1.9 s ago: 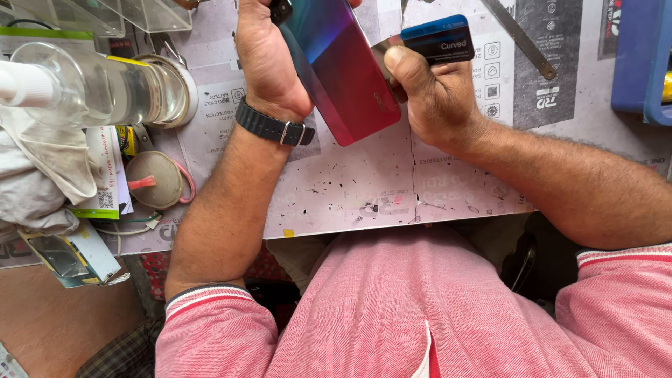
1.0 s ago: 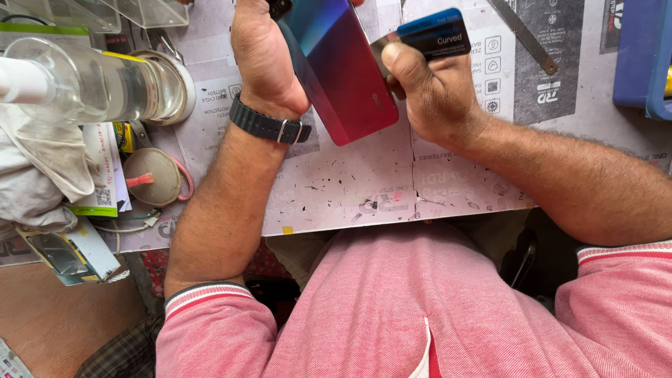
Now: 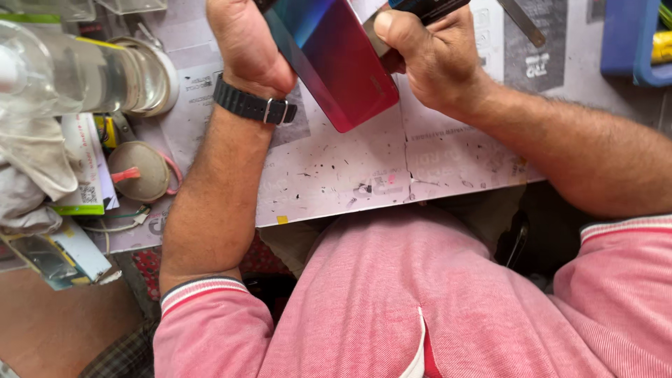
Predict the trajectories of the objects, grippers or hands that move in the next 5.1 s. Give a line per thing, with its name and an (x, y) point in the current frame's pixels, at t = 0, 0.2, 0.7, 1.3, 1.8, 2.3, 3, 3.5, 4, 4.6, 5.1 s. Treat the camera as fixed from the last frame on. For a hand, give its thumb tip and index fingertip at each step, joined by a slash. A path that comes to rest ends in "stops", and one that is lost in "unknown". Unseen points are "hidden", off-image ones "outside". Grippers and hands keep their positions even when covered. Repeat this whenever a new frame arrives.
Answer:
blue and magenta smartphone: (328, 47) (333, 43) (325, 62) (324, 59) (313, 48) (323, 51) (330, 49) (330, 50) (329, 51) (334, 55) (338, 56)
metal pry card with blue and black label: (412, 11) (425, 7) (413, 33) (401, 15) (394, 2) (424, 11) (427, 20) (423, 22) (422, 29) stops
right hand: (387, 20)/(393, 55) (396, 18)/(397, 57) (387, 44)/(388, 66) (390, 44)/(399, 64) (403, 14)/(406, 33) (390, 42)/(394, 59) (387, 50)/(385, 62) (386, 56)/(390, 68) (385, 51)/(377, 67) stops

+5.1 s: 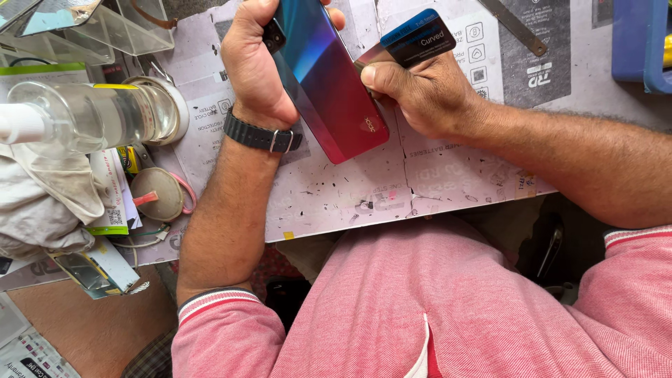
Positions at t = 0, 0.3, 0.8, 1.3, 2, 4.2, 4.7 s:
metal pry card with blue and black label: (404, 44) (398, 49) (403, 49) (414, 41) (406, 49) (374, 53) (374, 59)
right hand: (367, 74)/(366, 87) (365, 79)/(376, 99) (367, 76)/(376, 96) (375, 62)/(377, 81) (369, 74)/(366, 90) (381, 53)/(387, 75) (378, 53)/(382, 76)

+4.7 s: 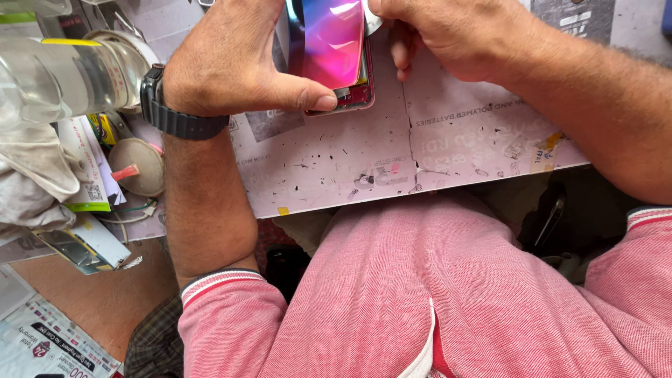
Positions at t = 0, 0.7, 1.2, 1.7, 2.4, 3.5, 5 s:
blue and magenta smartphone: hidden (327, 14) (287, 20) (313, 39) (301, 26) (296, 19) (318, 32)
metal pry card with blue and black label: (374, 13) outside outside outside outside outside outside
right hand: (378, 5)/(383, 34) (374, 17)/(387, 38) (359, 36)/(355, 42) (381, 35)/(392, 48) (359, 7)/(367, 26) outside/(384, 10) (368, 23)/(364, 40)

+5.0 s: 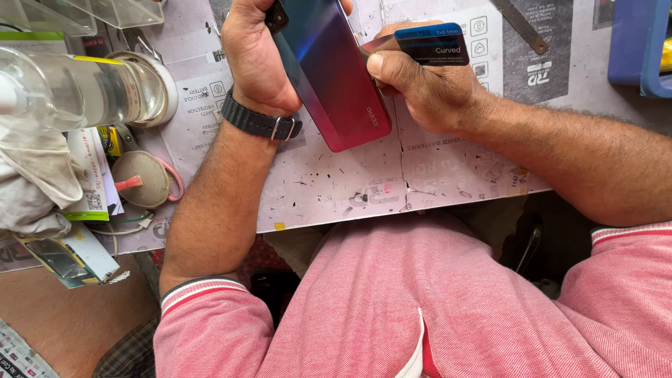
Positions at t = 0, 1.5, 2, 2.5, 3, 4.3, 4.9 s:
blue and magenta smartphone: (329, 65) hidden (353, 38) (349, 39) (341, 37) (326, 51) (328, 57)
metal pry card with blue and black label: (416, 45) (421, 7) (422, 5) (421, 13) (420, 7) (415, 26) (417, 37)
right hand: (374, 62)/(367, 76) (391, 30)/(387, 52) (390, 32)/(388, 51) (380, 43)/(385, 59) (378, 41)/(383, 61) (380, 63)/(392, 75) (373, 54)/(361, 65)

